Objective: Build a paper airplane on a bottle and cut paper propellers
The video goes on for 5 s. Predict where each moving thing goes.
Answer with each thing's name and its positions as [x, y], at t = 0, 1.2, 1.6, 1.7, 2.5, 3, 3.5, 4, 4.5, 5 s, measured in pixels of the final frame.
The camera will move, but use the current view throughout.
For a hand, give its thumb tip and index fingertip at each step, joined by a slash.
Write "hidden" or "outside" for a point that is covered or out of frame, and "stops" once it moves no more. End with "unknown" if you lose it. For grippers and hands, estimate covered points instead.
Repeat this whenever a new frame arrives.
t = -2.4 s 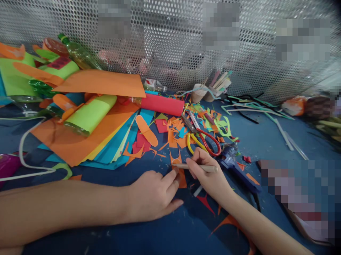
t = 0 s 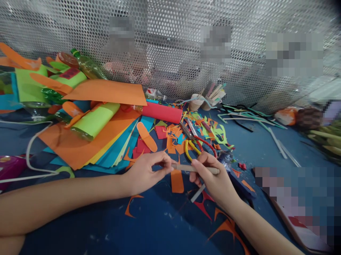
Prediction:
grey pen: [195, 169] [177, 143] stops
scissors with red and yellow handles: [194, 142] [199, 144] [207, 155] [205, 157] [204, 165] [205, 165] [205, 164] stops
short orange paper strip: [177, 180] [174, 176] [182, 160] [185, 151] [191, 146] [191, 146] [191, 146] [187, 145] [180, 141] [177, 134]
left hand: [172, 167]/[169, 171] [172, 173]/[176, 161] [184, 152]/[181, 147] [190, 144]/[187, 142] [198, 136]/[195, 134] [199, 138]/[194, 136] [197, 137]/[193, 137] [194, 136]/[192, 135] [190, 132]/[188, 131] [186, 125]/[186, 129]
right hand: [193, 159]/[200, 169] [200, 154]/[204, 150] [206, 158]/[194, 163] [205, 165]/[193, 170] [200, 179]/[189, 159] [205, 175]/[193, 173] [202, 171]/[195, 176] [199, 170]/[198, 178] [198, 170]/[203, 180] [196, 170]/[202, 179]

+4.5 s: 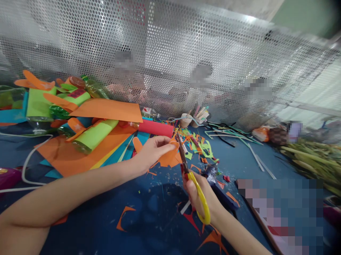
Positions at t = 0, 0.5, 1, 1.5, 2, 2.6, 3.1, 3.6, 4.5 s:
short orange paper strip: [169, 154] [167, 148] [168, 147] [167, 144] [169, 144] [173, 149] [174, 150] [173, 151] [169, 148]
right hand: [184, 179]/[189, 189] [182, 178]/[189, 188] [183, 178]/[190, 188] [182, 177]/[191, 187] [194, 180]/[187, 189] [196, 184]/[188, 190] [193, 182]/[187, 188] [190, 181]/[190, 189] [188, 183]/[192, 189]

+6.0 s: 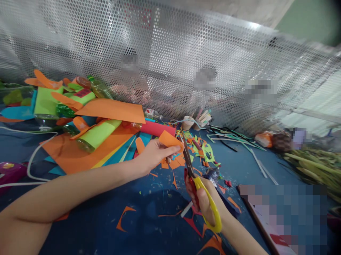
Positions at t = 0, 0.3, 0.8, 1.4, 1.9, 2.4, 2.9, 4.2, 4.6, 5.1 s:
scissors with red and yellow handles: [194, 179] [194, 179] [193, 179] [192, 178] [192, 178] [191, 180] [192, 180] [189, 162] stops
short orange paper strip: [170, 141] [170, 139] [171, 138] [171, 138] [171, 137] [171, 140] [173, 143] [176, 168] [175, 178] [174, 181]
long orange paper strip with rounded ends: [141, 146] [141, 146] [141, 146] [141, 146] [141, 146] [141, 146] [141, 146] [141, 146] [141, 146] [145, 156]
left hand: [181, 148]/[180, 150] [180, 147]/[180, 149] [180, 147]/[179, 149] [178, 146]/[179, 146] [177, 143]/[178, 146] [176, 141]/[175, 151] [178, 143]/[177, 154] [175, 162]/[174, 159] [162, 147]/[158, 148] [140, 157]/[150, 156]
right hand: [198, 188]/[193, 192] [196, 186]/[193, 192] [194, 184]/[193, 192] [191, 183]/[193, 192] [190, 184]/[193, 193] [193, 188]/[188, 196] [194, 189]/[192, 195] [184, 166]/[183, 162] [179, 174]/[176, 174] [178, 176]/[174, 177]

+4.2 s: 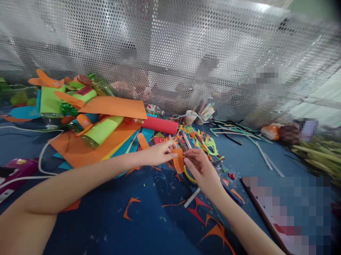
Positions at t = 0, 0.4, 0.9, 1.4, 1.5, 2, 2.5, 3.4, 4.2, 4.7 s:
short orange paper strip: [178, 161] [178, 171] [177, 174] [176, 182] [175, 188] [176, 190] [174, 193] [173, 194] stops
long orange paper strip with rounded ends: [143, 143] [143, 143] [149, 151] [165, 161] [165, 166] [164, 169] [162, 169] [164, 173] stops
left hand: [178, 155]/[177, 152] [164, 141]/[160, 142] [144, 152]/[153, 150] [164, 167]/[167, 166] [165, 173]/[165, 172] [165, 176]/[161, 175] [163, 176]/[164, 170] [163, 181]/[166, 174] stops
right hand: [186, 159]/[186, 155] [182, 167]/[179, 167] [181, 169]/[177, 170] [178, 175]/[176, 172] [176, 180]/[174, 177] [177, 180]/[173, 179] [174, 181]/[169, 182] stops

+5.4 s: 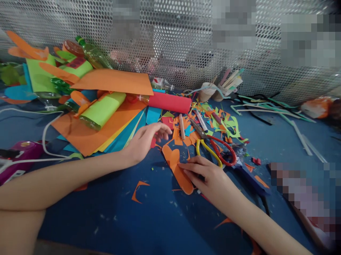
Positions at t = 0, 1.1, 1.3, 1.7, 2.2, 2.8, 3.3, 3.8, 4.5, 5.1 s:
long orange paper strip with rounded ends: [169, 156] [169, 142] [169, 144] stops
blue hot glue gun: [245, 174] [248, 167] [246, 167] [262, 150] [237, 155] [206, 165] [201, 164] [201, 165] [202, 165] [207, 162]
left hand: [159, 124]/[170, 134] [172, 146]/[170, 149] [173, 149]/[169, 147] [172, 149]/[167, 150] [172, 149]/[167, 149] [171, 148]/[166, 154] [171, 146]/[165, 151] stops
right hand: [188, 169]/[177, 167] [243, 168]/[251, 168] [245, 174]/[247, 166] [262, 162]/[273, 152] [226, 161]/[222, 169] [195, 169]/[199, 182] [193, 167]/[196, 180] [192, 169]/[198, 183] [192, 169]/[198, 183] [198, 166]/[203, 182]

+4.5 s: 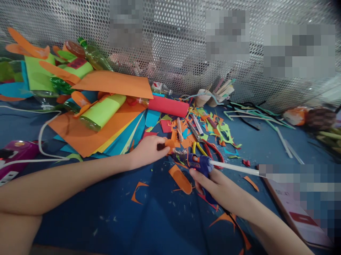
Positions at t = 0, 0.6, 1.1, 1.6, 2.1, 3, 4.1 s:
short orange paper strip: [181, 180] [181, 180] [181, 180] [181, 180] [179, 177] [188, 175] [185, 173]
long orange paper strip with rounded ends: [170, 145] [170, 145] [170, 145] [170, 146] [170, 145] [174, 154] [173, 154]
blue hot glue gun: [199, 166] [204, 163] [221, 161] [232, 160] [235, 162] stops
left hand: [168, 148]/[163, 153] [168, 148]/[163, 153] [169, 147]/[164, 153] [169, 147]/[164, 152] [169, 147]/[163, 152] [174, 158]/[167, 160] [174, 158]/[168, 160]

